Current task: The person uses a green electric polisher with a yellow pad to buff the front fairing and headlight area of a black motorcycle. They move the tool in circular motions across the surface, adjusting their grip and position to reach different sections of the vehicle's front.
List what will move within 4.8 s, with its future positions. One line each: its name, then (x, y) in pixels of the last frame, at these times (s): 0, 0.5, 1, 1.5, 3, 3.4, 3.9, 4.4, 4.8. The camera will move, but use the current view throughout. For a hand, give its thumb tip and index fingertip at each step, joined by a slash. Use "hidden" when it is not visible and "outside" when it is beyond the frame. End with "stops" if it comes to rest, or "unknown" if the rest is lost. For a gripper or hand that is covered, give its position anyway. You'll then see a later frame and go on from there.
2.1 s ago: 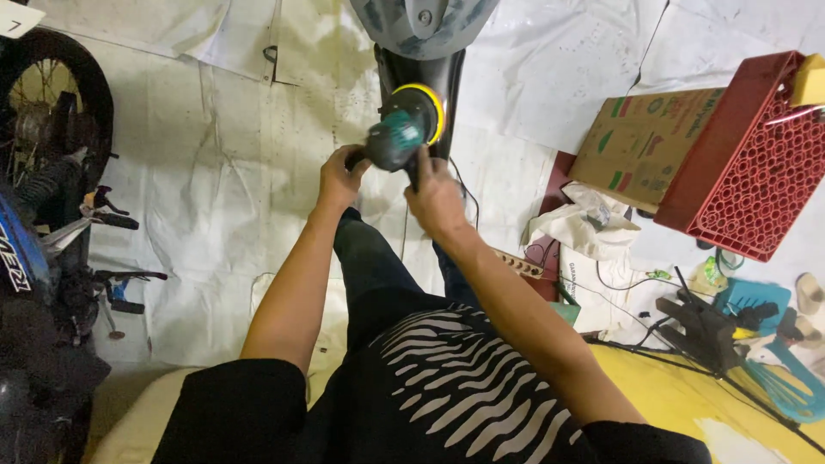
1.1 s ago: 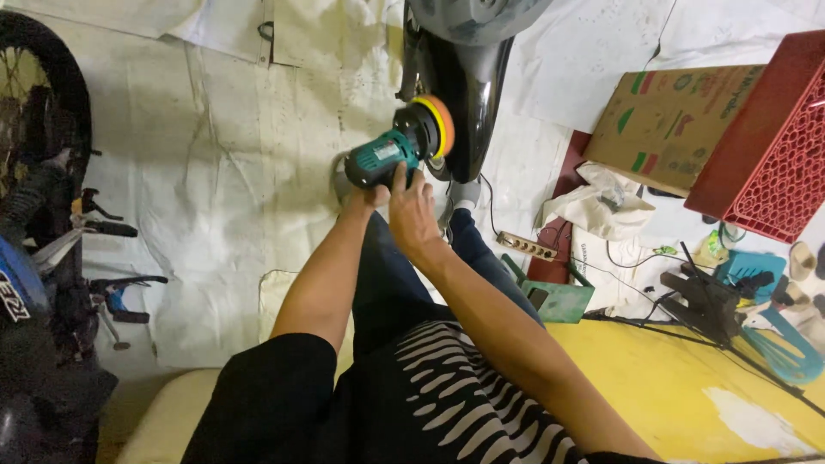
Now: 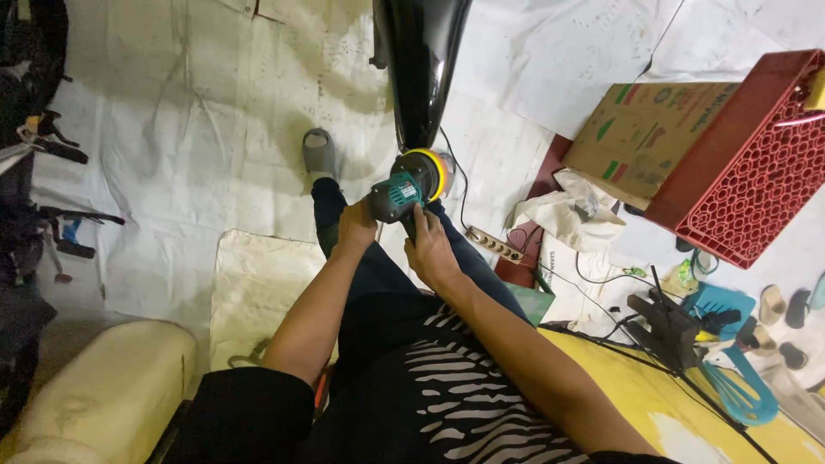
green electric polisher with yellow pad: (406, 188) (403, 144) (420, 53) (455, 56) (516, 88) (503, 77) (481, 8) (398, 4) outside
left hand: (370, 211)/(372, 208) (370, 170)/(362, 154) (372, 80)/(368, 57) (397, 81)/(397, 59) (467, 110)/(461, 93) (447, 109)/(444, 91) (424, 52)/(414, 25) (370, 42)/(369, 18) outside
right hand: (407, 243)/(419, 204) (411, 208)/(420, 168) (424, 132)/(443, 88) (459, 136)/(475, 105) (534, 147)/(547, 115) (521, 142)/(533, 108) (499, 99)/(518, 48) (419, 101)/(428, 41) (419, 23)/outside

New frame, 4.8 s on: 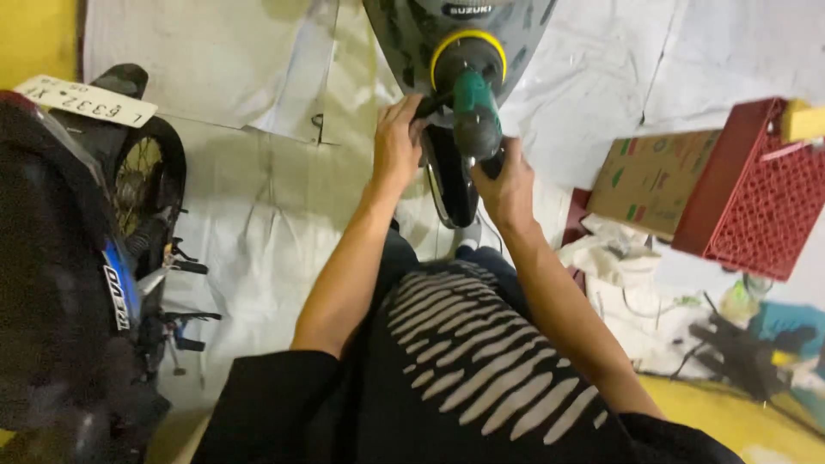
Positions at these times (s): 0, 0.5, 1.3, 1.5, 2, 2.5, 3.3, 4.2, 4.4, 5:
green electric polisher with yellow pad: (472, 90) (444, 68) (348, 22) (346, 20) (404, 137) (384, 74) (442, 116) (532, 91) (563, 85) (555, 48)
left hand: (424, 120)/(425, 92) (384, 94)/(394, 62) (308, 56)/(306, 25) (309, 57)/(308, 25) (379, 164)/(375, 143) (356, 99)/(353, 82) (399, 128)/(399, 107) (479, 131)/(473, 101) (501, 121)/(497, 90) (486, 88)/(486, 52)
right hand: (474, 165)/(496, 145) (440, 137)/(450, 137) (350, 91)/(379, 82) (349, 88)/(378, 81) (398, 180)/(419, 181) (382, 127)/(403, 128) (433, 167)/(438, 177) (534, 154)/(549, 172) (555, 153)/(577, 175) (547, 115)/(568, 147)

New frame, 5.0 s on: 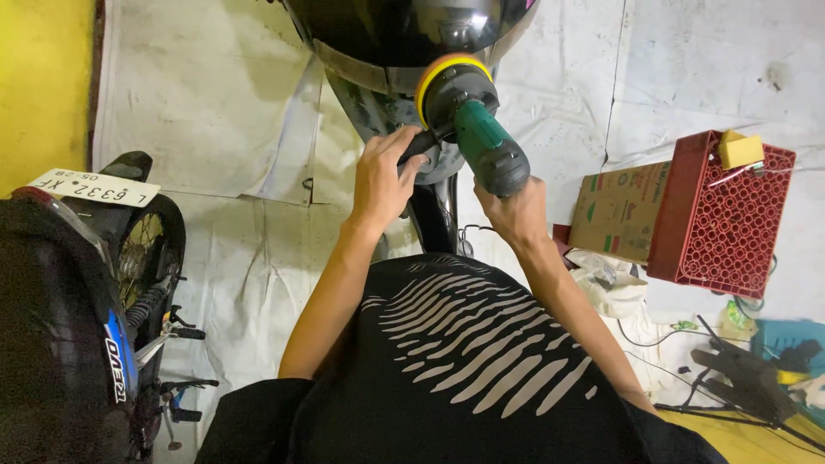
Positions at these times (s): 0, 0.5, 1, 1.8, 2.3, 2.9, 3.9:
green electric polisher with yellow pad: (473, 122) (448, 124) (494, 113) (518, 111) (515, 107) (448, 123) (298, 76)
left hand: (426, 156)/(422, 129) (403, 160)/(397, 134) (444, 145)/(443, 120) (465, 138)/(467, 109) (465, 133)/(466, 106) (397, 149)/(396, 120) (251, 100)/(246, 70)
right hand: (476, 173)/(498, 197) (457, 176)/(474, 192) (499, 169)/(519, 190) (523, 164)/(533, 191) (517, 161)/(522, 182) (453, 178)/(466, 200) (303, 161)/(322, 141)

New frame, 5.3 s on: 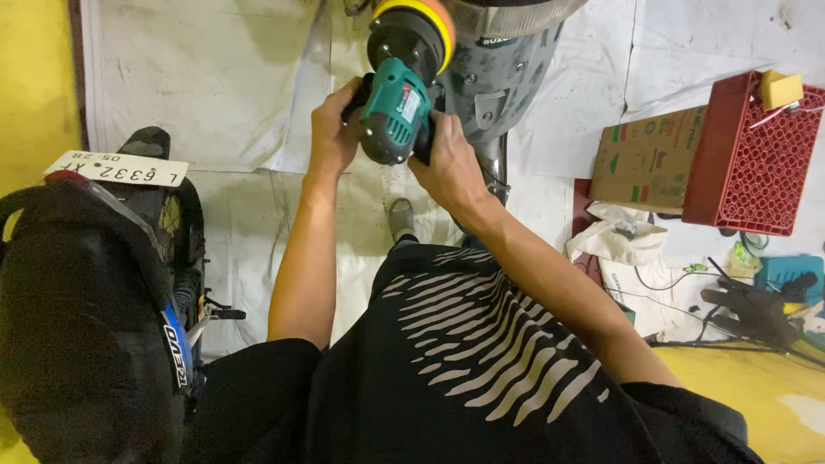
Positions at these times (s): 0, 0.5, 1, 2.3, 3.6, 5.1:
green electric polisher with yellow pad: (401, 88) (488, 106) (540, 99) (600, 78) (562, 84) (601, 67)
left hand: (369, 108)/(366, 77) (431, 137)/(442, 106) (457, 25)/(452, 24) (478, 30)/(460, 26) (470, 21)/(455, 18) (552, 64)/(530, 89)
right hand: (416, 160)/(431, 115) (487, 169)/(507, 150) (527, 158)/(540, 156) (596, 134)/(597, 142) (568, 143)/(572, 131) (609, 125)/(611, 105)

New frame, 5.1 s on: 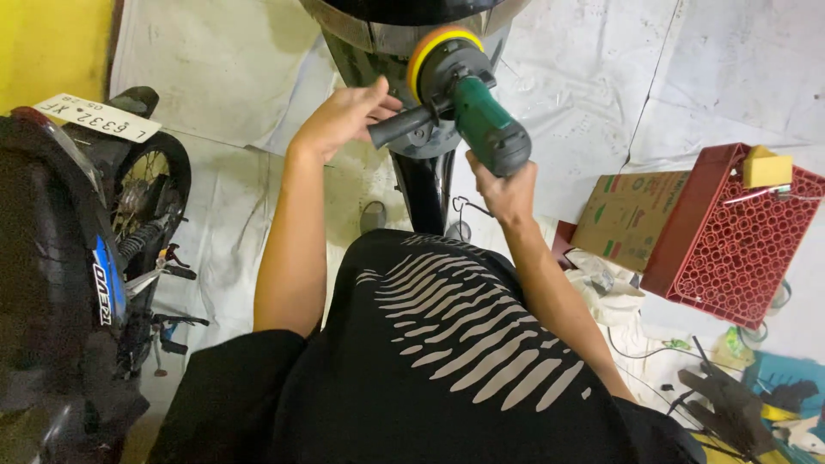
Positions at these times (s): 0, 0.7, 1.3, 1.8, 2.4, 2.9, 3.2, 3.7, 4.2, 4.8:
green electric polisher with yellow pad: (470, 99) (387, 109) (292, 87) (266, 71) (244, 39) (241, 39) (257, 59) (324, 95) (394, 112) (422, 111)
left hand: (384, 83)/(398, 107) (315, 31)/(321, 27) (239, 64)/(259, 93) (225, 54)/(242, 103) (204, 28)/(230, 73) (198, 25)/(228, 71) (217, 50)/(237, 93) (277, 82)/(283, 123) (309, 12)/(323, 11) (322, 13)/(331, 26)
right hand: (471, 159)/(485, 140) (399, 174)/(407, 166) (301, 154)/(312, 117) (277, 138)/(284, 95) (246, 96)/(262, 65) (247, 99)/(259, 66) (263, 126)/(272, 89) (333, 161)/(345, 145) (397, 180)/(405, 165) (422, 174)/(432, 160)

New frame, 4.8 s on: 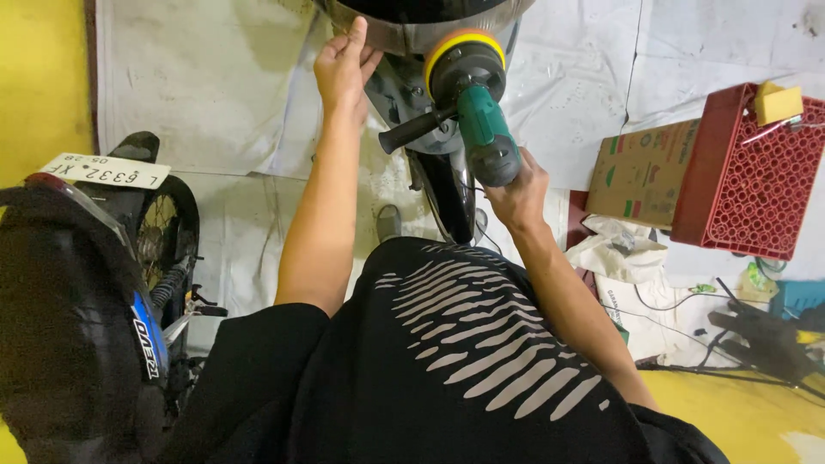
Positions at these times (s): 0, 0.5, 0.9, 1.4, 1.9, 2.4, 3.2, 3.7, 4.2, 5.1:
green electric polisher with yellow pad: (476, 107) (470, 103) (481, 99) (504, 95) (563, 74) (621, 38) outside outside outside outside
left hand: (356, 26)/(361, 37) (343, 12)/(356, 22) (398, 39)/(385, 25) (396, 39)/(388, 32) (514, 106)/(489, 113) (558, 74)/(533, 72) (608, 32)/(568, 37) (641, 44)/(608, 58) outside outside
right hand: (483, 170)/(493, 153) (484, 165)/(494, 147) (497, 163)/(503, 142) (508, 152)/(526, 129) (564, 131)/(571, 134) (617, 91)/(622, 94) (672, 42)/(674, 43) (697, 22)/(727, 23) outside outside/(716, 9)

